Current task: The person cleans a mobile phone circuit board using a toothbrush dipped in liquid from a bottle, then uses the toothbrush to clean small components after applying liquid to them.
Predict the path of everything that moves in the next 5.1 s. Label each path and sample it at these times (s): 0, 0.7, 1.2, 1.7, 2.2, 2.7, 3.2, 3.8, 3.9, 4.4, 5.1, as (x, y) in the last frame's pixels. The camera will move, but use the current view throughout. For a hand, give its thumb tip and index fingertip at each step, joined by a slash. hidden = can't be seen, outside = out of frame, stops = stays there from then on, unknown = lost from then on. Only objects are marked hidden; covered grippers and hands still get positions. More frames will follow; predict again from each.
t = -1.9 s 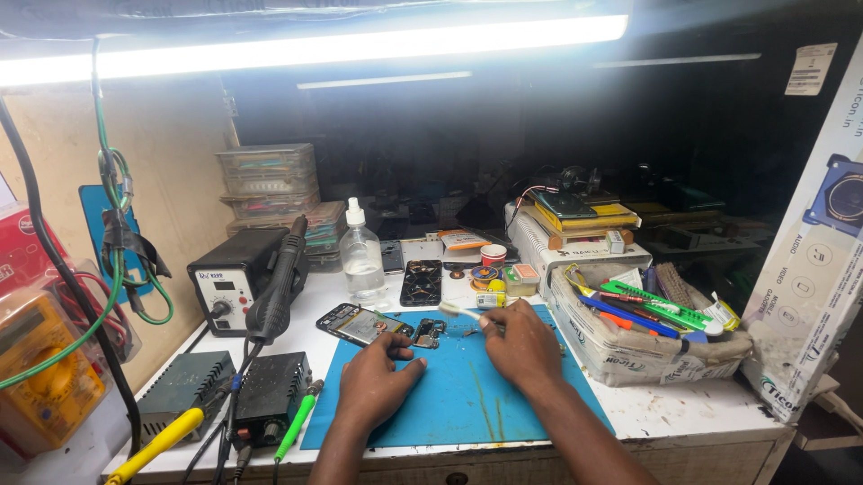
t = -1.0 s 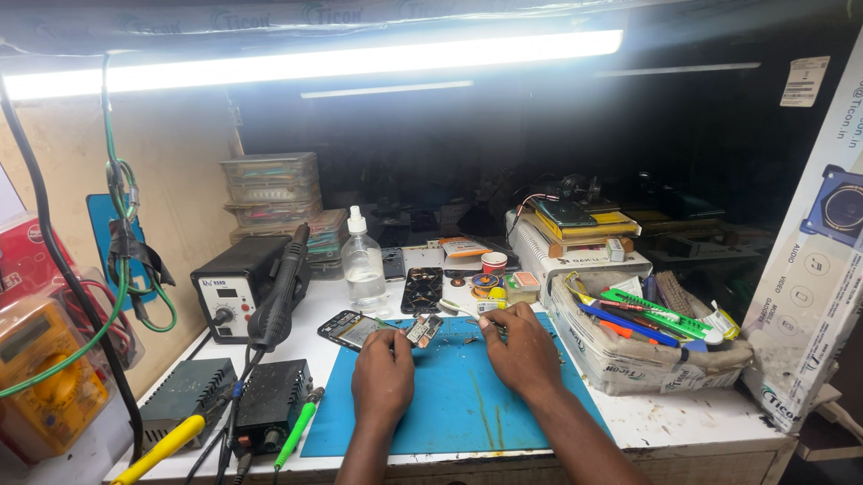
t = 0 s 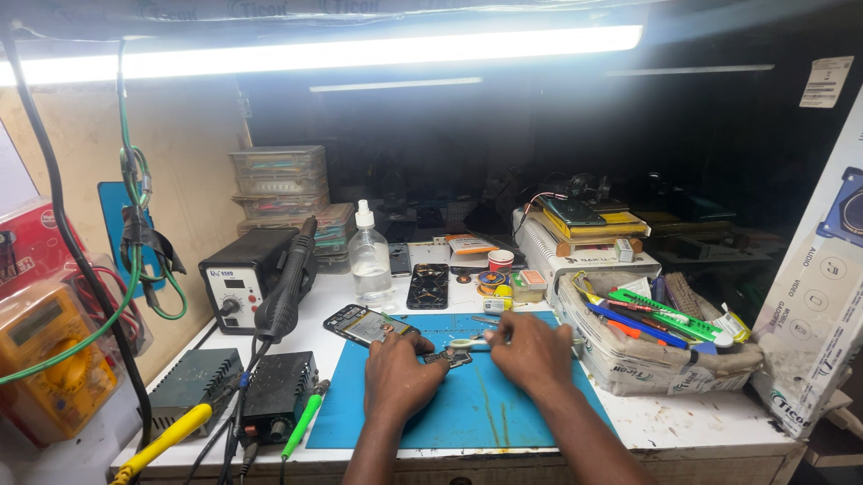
white and green toothbrush: (488, 341) (484, 356) (492, 352) (489, 351) (478, 356) (474, 353) (480, 344) (487, 334) (477, 344) (477, 342) (484, 343)
left hand: (443, 366)/(428, 352) (440, 365)/(426, 349) (433, 365)/(424, 345) (430, 363)/(428, 327) (431, 365)/(425, 332) (431, 366)/(426, 333) (435, 365)/(427, 332) (441, 365)/(423, 332) (442, 364)/(420, 334) stops
right hand: (481, 341)/(494, 348) (484, 342)/(497, 352) (490, 343)/(504, 357) (483, 344)/(499, 355) (480, 342)/(494, 353) (480, 342)/(492, 352) (485, 338)/(497, 344) (489, 336)/(491, 330) (485, 344)/(486, 339) (479, 349)/(476, 344) (486, 351)/(483, 346)

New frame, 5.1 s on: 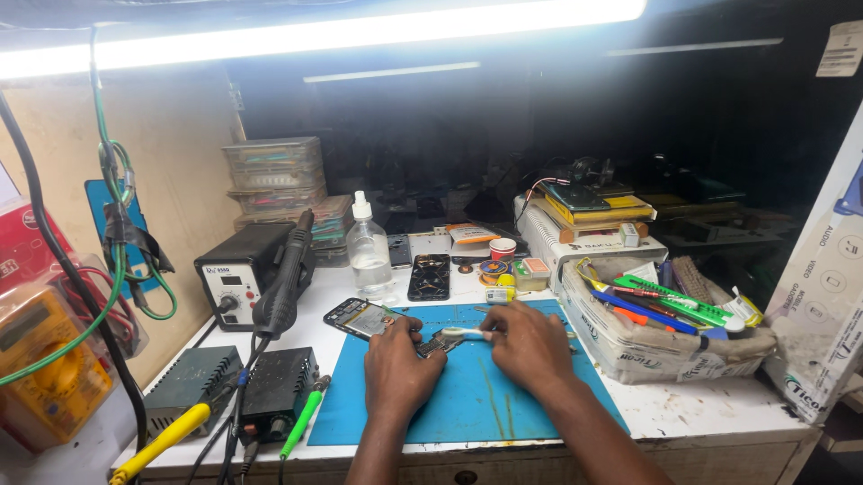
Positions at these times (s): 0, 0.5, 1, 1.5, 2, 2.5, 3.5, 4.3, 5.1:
white and green toothbrush: (483, 334) (479, 335) (470, 336) (449, 342) (463, 337) (458, 352) (465, 347) (486, 286) (461, 312)
left hand: (439, 357)/(415, 329) (400, 329)/(397, 330) (389, 320)/(393, 336) (387, 320)/(393, 338) (385, 320)/(391, 337) (388, 323)/(391, 335) (390, 322)/(391, 332) (436, 348)/(427, 325) (445, 336)/(439, 319)
right hand: (485, 341)/(482, 337) (480, 340)/(482, 336) (475, 337)/(471, 335) (460, 345)/(452, 341) (467, 341)/(463, 339) (470, 352)/(467, 348) (473, 348)/(471, 344) (498, 290)/(497, 286) (462, 339)/(455, 317)

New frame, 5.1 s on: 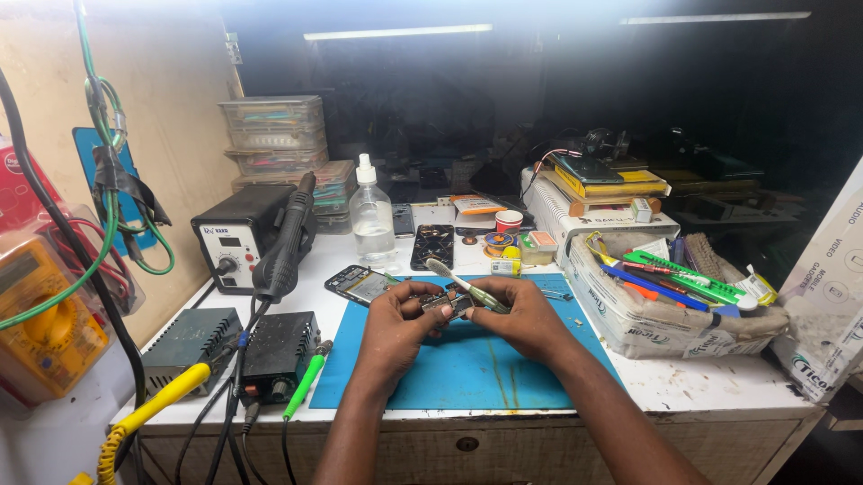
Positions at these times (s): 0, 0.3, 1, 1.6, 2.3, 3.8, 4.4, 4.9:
white and green toothbrush: (468, 287) (468, 285) (468, 285) (482, 275) (476, 289) (465, 299) (456, 312) (469, 290)
phone circuit board: (448, 304) (448, 302) (450, 302) (415, 285) (426, 293) (429, 294) (430, 298) (431, 303)
left hand: (451, 310)/(445, 293) (452, 310)/(448, 295) (452, 314)/(448, 295) (421, 290)/(416, 279) (431, 310)/(431, 281) (435, 309)/(435, 283) (434, 319)/(433, 288) (437, 318)/(435, 289)
right hand: (468, 314)/(461, 292) (466, 317)/(462, 296) (465, 319)/(462, 301) (490, 276)/(479, 272) (474, 304)/(480, 299) (468, 308)/(474, 300) (466, 312)/(472, 306) (475, 298)/(483, 295)

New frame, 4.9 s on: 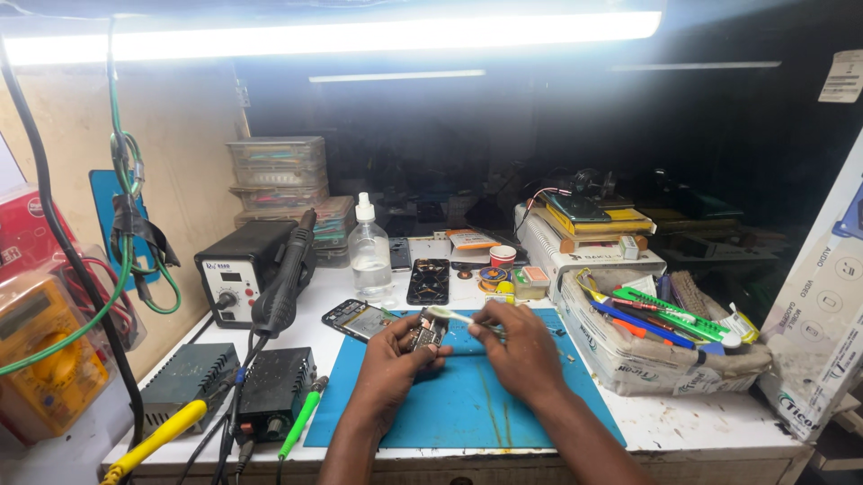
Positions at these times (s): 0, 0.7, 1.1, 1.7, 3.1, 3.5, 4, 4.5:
white and green toothbrush: (467, 321) (467, 321) (455, 332) (489, 303) stops
phone circuit board: (429, 333) (429, 334) (433, 336) (430, 329) (425, 327) (438, 347) (444, 366) (456, 379)
left hand: (435, 348)/(433, 319) (432, 341)/(436, 328) (435, 344)/(439, 333) (433, 338)/(439, 335) (425, 327)/(423, 325) (421, 360)/(434, 336) (428, 325)/(429, 335) (454, 369)/(447, 349)
right hand: (472, 328)/(480, 326) (470, 327)/(473, 323) (467, 333)/(468, 329) (487, 311)/(493, 306) (499, 299)/(499, 307) stops

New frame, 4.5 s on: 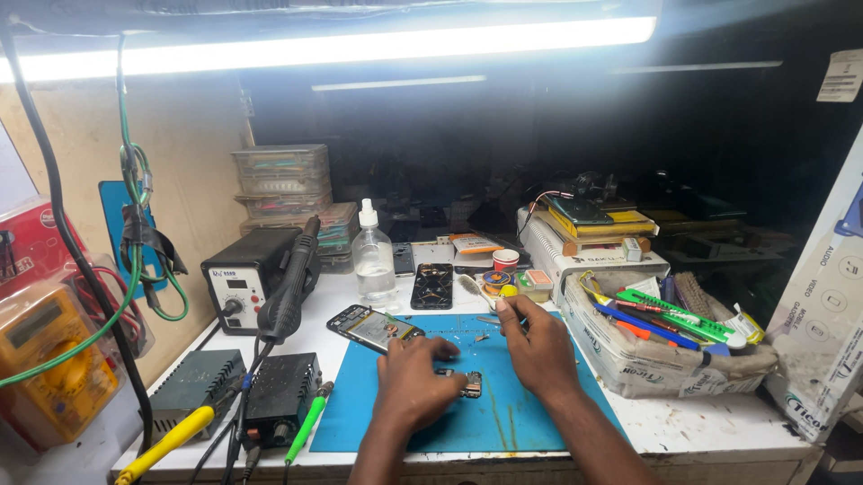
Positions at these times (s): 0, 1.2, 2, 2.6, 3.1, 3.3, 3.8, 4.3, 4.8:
white and green toothbrush: (492, 302) (486, 327) (487, 350) (461, 356) (495, 346) (473, 352) (493, 288) (389, 207) (446, 194)
phone circuit board: (460, 383) (444, 358) (445, 358) (443, 361) (445, 359) (445, 357) (440, 354) (439, 359) (434, 350)
clear bottle with white nozzle: (374, 259) (374, 259) (374, 259) (374, 259) (374, 259) (374, 259) (374, 259) (377, 261) (407, 233)
left hand: (458, 373)/(451, 353) (445, 370)/(430, 338) (410, 313)/(417, 339) (406, 308)/(419, 342) (406, 307)/(413, 338) (405, 306)/(414, 338) (394, 310)/(413, 333) (411, 321)/(423, 337) (438, 345)/(412, 329)
right hand: (500, 304)/(501, 313) (492, 330)/(492, 329) (490, 354)/(493, 352) (462, 358)/(462, 356) (496, 349)/(500, 347) (477, 355)/(479, 350) (476, 302)/(492, 300) (367, 222)/(393, 210) (426, 192)/(448, 166)

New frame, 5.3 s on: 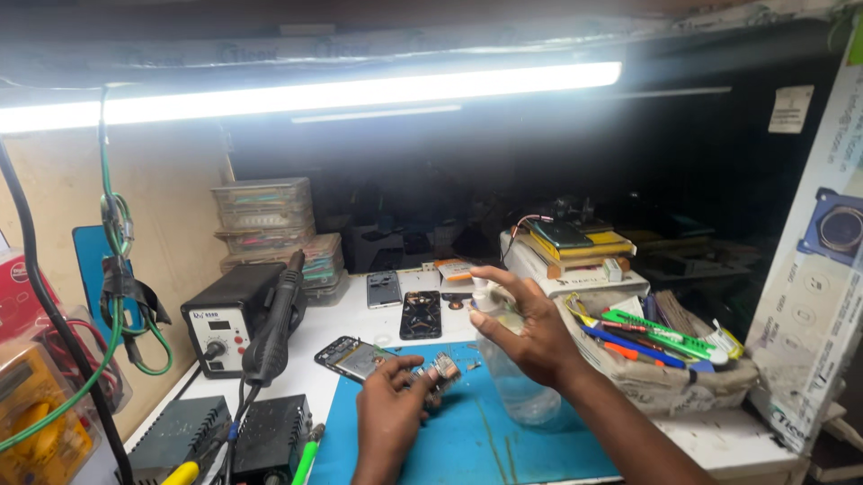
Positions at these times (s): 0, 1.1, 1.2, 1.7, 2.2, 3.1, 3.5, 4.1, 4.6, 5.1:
white and green toothbrush: (510, 302) (411, 352) (412, 348) (420, 335) (423, 330) (438, 318) (407, 350) (422, 332) (468, 310) (419, 351)
phone circuit board: (438, 373) (384, 367) (386, 364) (388, 361) (388, 358) (389, 355) (393, 369) (399, 367) (395, 372) (377, 387)
clear bottle with white nozzle: (514, 361) (462, 392) (463, 390) (467, 382) (469, 381) (479, 378) (457, 388) (468, 384) (501, 374) (474, 395)
left hand: (431, 378)/(420, 365) (368, 367)/(370, 355) (368, 367)/(371, 354) (369, 366)/(372, 354) (370, 365)/(373, 353) (373, 364)/(378, 351) (383, 364)/(395, 352) (380, 365)/(390, 351) (388, 352)/(388, 351) (349, 369)/(389, 351)
right hand: (480, 315)/(476, 277) (404, 368)/(388, 342) (405, 365)/(388, 341) (407, 358)/(400, 326) (406, 358)/(402, 328) (420, 343)/(416, 309) (400, 369)/(395, 344) (409, 355)/(405, 323) (443, 333)/(444, 298) (411, 379)/(398, 346)

